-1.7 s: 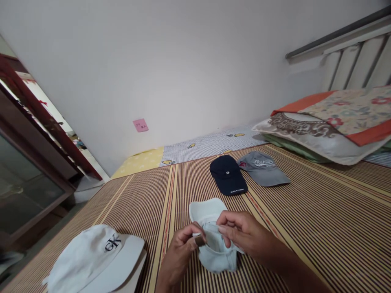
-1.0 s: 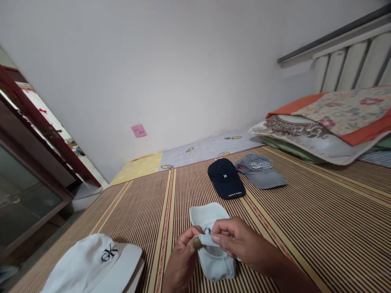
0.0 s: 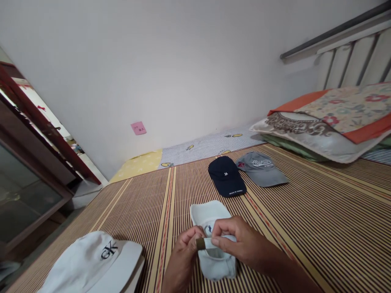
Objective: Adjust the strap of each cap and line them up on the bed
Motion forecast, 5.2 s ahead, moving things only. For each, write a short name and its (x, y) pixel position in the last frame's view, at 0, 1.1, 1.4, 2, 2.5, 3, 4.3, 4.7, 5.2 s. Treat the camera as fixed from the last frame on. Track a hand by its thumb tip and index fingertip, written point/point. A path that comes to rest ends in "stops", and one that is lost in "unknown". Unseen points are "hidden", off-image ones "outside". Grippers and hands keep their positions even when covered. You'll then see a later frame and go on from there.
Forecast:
left hand: (199, 234)/(201, 247) (199, 230)/(200, 244) (204, 230)/(203, 245) (206, 233)/(203, 246) (205, 229)/(206, 245) (204, 248)/(209, 243) (214, 255)/(211, 240) (217, 245)/(214, 234) (215, 240)/(214, 233)
right hand: (212, 241)/(218, 248) (215, 239)/(219, 245) (211, 237)/(213, 243) (215, 241)/(217, 246) (217, 236)/(219, 242) (218, 240)/(217, 240) (227, 238)/(230, 242) (227, 235)/(231, 240) (229, 234)/(232, 239)

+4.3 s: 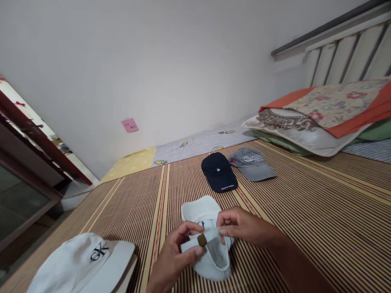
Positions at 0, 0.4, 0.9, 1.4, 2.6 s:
left hand: (204, 251)/(201, 236) (207, 240)/(205, 229) (206, 236)/(205, 228) (208, 242)/(204, 230) (194, 230)/(192, 241)
right hand: (217, 233)/(220, 236) (217, 230)/(221, 234) (219, 228)/(222, 233) (210, 236)/(213, 241) (232, 189)/(225, 182)

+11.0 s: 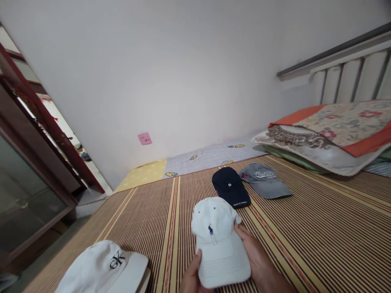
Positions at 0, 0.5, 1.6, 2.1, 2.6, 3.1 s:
white cap with polo player logo: (218, 239) (200, 225) (193, 200) (197, 196) stops
left hand: (201, 250)/(211, 243) (190, 254)/(189, 234) (195, 220)/(192, 214) (197, 215)/(194, 211) (196, 217)/(195, 215) (197, 216)/(197, 212)
right hand: (230, 221)/(226, 219) (229, 220)/(219, 226) (229, 224)/(224, 228) (229, 224)/(225, 228) (230, 224)/(225, 228) (235, 222)/(232, 223)

